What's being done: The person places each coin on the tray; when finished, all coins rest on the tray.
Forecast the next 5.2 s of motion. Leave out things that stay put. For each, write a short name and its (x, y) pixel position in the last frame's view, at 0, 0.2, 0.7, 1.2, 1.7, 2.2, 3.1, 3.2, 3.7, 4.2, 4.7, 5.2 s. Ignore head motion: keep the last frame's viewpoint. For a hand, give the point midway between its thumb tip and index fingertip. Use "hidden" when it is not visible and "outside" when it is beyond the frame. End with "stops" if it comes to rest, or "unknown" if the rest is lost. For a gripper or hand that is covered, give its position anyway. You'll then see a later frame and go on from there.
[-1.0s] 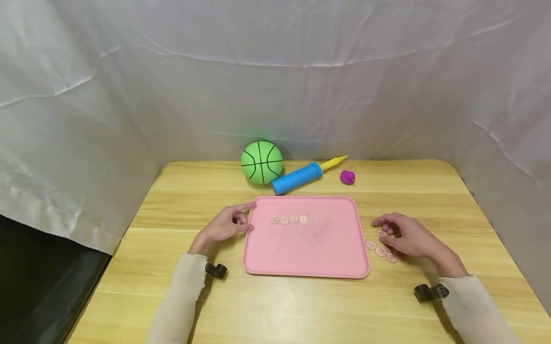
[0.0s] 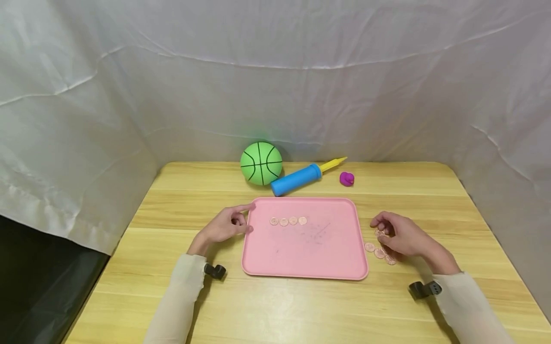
small pale pink coin: (380, 233) (379, 233) (377, 234) (367, 224) (344, 223) (324, 220) (312, 221) stops
right hand: (375, 232) (375, 233) (376, 234) (367, 226) (346, 225) (326, 218) (314, 217) (314, 217) (321, 215) (342, 218) (360, 229) (366, 242)

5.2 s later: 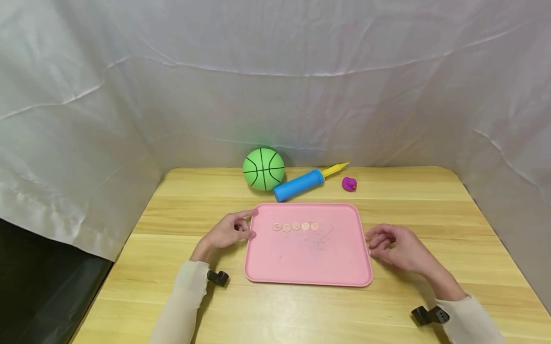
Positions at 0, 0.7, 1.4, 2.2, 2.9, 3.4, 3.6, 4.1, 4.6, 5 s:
small pale pink coin: hidden (372, 252) (371, 250) (369, 244) (345, 243) (323, 241) (310, 239) (284, 236) (277, 235) (276, 237)
right hand: (370, 247) (371, 249) (369, 248) (370, 245) (346, 243) (325, 241) (312, 239) (285, 236) (279, 234) (281, 230)

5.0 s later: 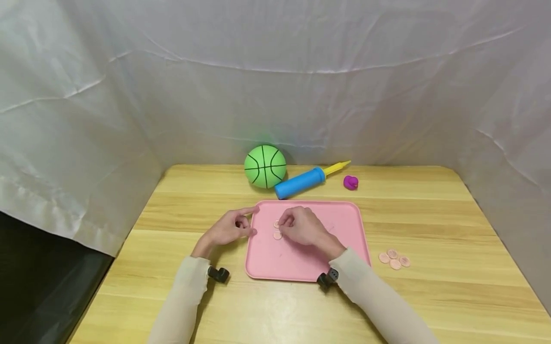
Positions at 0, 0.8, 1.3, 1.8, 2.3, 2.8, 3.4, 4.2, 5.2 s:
small pale pink coin: (385, 258) (385, 258) (385, 258) (384, 257) (383, 257) (383, 256) (382, 249) stops
right hand: (282, 228) (320, 222) (348, 228) (370, 237) (378, 249) (380, 252) (377, 247) stops

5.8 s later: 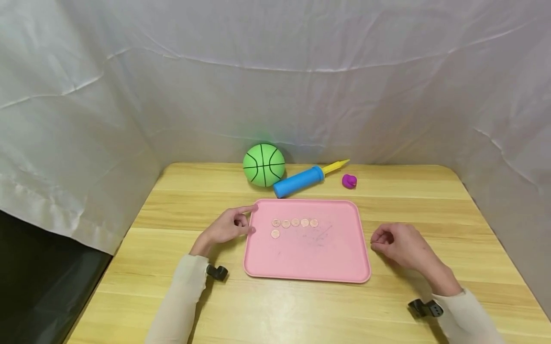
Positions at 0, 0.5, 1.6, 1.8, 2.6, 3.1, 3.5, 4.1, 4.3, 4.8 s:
small pale pink coin: (374, 246) (354, 239) (307, 228) (300, 228) (288, 232) stops
right hand: (373, 245) (355, 238) (313, 227) (305, 226) (292, 230) (293, 227) (300, 225) (321, 227) (330, 225) (349, 227)

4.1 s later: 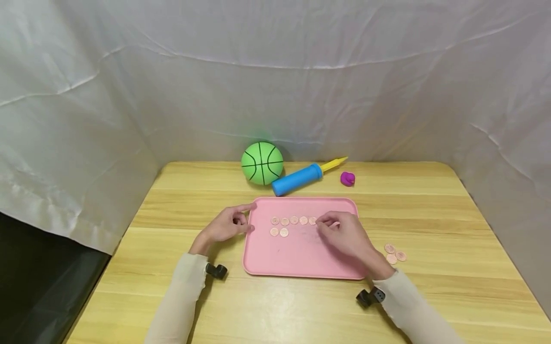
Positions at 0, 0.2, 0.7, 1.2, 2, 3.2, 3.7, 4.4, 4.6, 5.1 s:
small pale pink coin: (390, 248) (390, 248) hidden hidden (389, 247) (387, 241) (382, 243) (363, 238) (351, 237) (330, 236)
right hand: (320, 224) (329, 222) (347, 224) (370, 230) (387, 245) (383, 239) (381, 243) (364, 236) (352, 235) (331, 235)

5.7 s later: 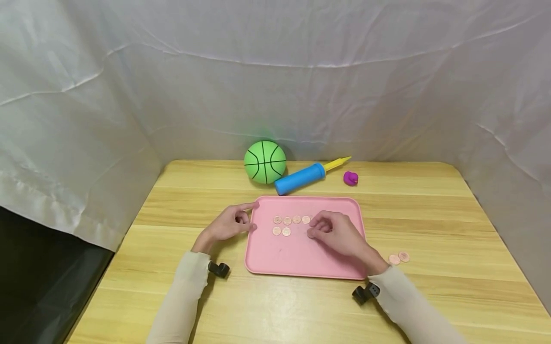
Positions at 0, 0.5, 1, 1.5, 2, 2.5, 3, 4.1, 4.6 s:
small pale pink coin: (311, 233) (302, 231) (298, 231) stops
right hand: (312, 231) (303, 228) (300, 225) (304, 224) (328, 230) (353, 230) (386, 237) (387, 251) (387, 251)

